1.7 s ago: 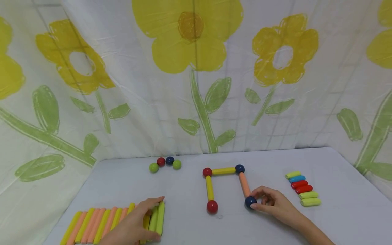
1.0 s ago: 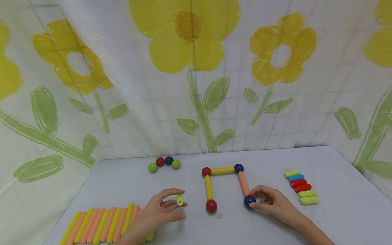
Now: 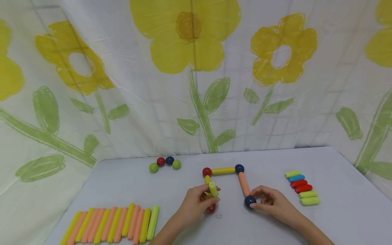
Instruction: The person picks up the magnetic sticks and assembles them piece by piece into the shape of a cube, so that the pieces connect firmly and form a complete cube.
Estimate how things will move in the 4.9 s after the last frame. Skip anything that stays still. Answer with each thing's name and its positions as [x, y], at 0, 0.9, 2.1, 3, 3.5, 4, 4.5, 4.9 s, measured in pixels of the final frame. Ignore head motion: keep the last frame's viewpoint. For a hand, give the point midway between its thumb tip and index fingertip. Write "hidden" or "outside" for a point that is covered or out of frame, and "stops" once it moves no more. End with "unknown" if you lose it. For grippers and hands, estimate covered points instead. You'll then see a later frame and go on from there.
long light green magnetic stick: [214, 191] [222, 195] [228, 206] stops
left hand: [218, 196] [216, 201] [219, 209] [215, 210] [203, 199] [161, 208] [155, 221] [158, 219]
right hand: [247, 200] [248, 200] [246, 200] [247, 205] [251, 201] [279, 172] [288, 167] [287, 171]

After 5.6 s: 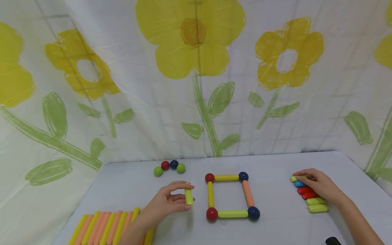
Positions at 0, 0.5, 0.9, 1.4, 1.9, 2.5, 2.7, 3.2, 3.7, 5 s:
long light green magnetic stick: [189, 196] [208, 190] [204, 186] [207, 194] [211, 198] [218, 199] [224, 197] stops
short light green magnetic stick: [298, 178] [298, 177] [299, 172] [278, 167] [243, 190] [242, 191] [246, 186] [247, 186] [241, 181] [239, 183]
left hand: [190, 195] [208, 190] [206, 189] [210, 196] [215, 199] [216, 201] [213, 204] [212, 210] [213, 212] [214, 212]
right hand: [294, 177] [294, 176] [295, 171] [273, 166] [238, 189] [238, 188] [242, 182] [243, 183] [241, 176] [239, 174]

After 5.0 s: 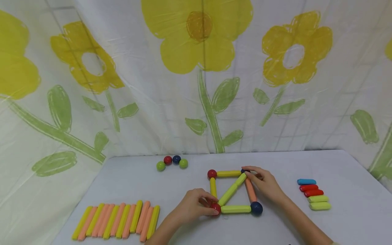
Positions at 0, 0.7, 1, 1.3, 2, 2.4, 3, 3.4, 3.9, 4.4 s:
long yellow magnetic stick: [153, 223] [153, 223] [153, 223] [153, 223] [153, 223] [153, 223] [166, 206] [200, 182] [212, 165] [212, 166]
left hand: [216, 208] [217, 208] [212, 204] [211, 205] [176, 203] [155, 219] [168, 204] [196, 176] [210, 163] [211, 165]

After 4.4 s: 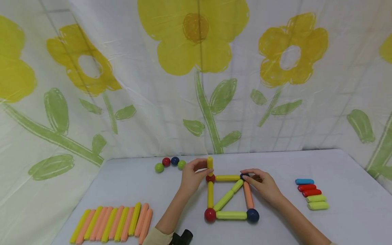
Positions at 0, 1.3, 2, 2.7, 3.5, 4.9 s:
long peach magnetic stick: [146, 226] [146, 226] [143, 227] [158, 198] [234, 180] [246, 164]
left hand: [209, 166] [151, 210] [146, 226] [159, 194] [235, 179] [246, 166]
right hand: [240, 175] [241, 174] [241, 175] [241, 175] [245, 177] [248, 199]

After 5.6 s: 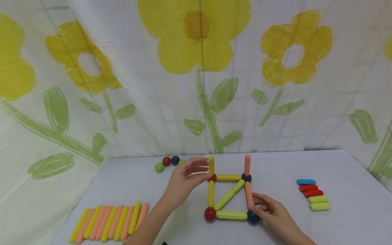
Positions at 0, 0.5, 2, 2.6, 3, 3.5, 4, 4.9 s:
green magnetic ball: [181, 163] [181, 163] [206, 149] [212, 154] stops
green magnetic ball: [159, 167] [159, 167] [159, 167] [159, 167] [159, 167] [159, 167] [160, 165] [213, 133]
left hand: [207, 168] [176, 159] [204, 148] [207, 151] [187, 147] [159, 158] [158, 164] [211, 133]

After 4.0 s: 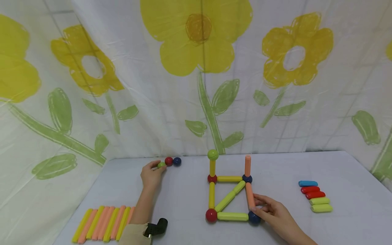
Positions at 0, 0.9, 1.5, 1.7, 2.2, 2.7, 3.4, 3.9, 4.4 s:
green magnetic ball: [162, 165] [214, 134] [250, 146] [247, 148] [247, 151] stops
left hand: [159, 164] [212, 134] [249, 144] [246, 145] [246, 149] [247, 151] [248, 151] [247, 151] [238, 159]

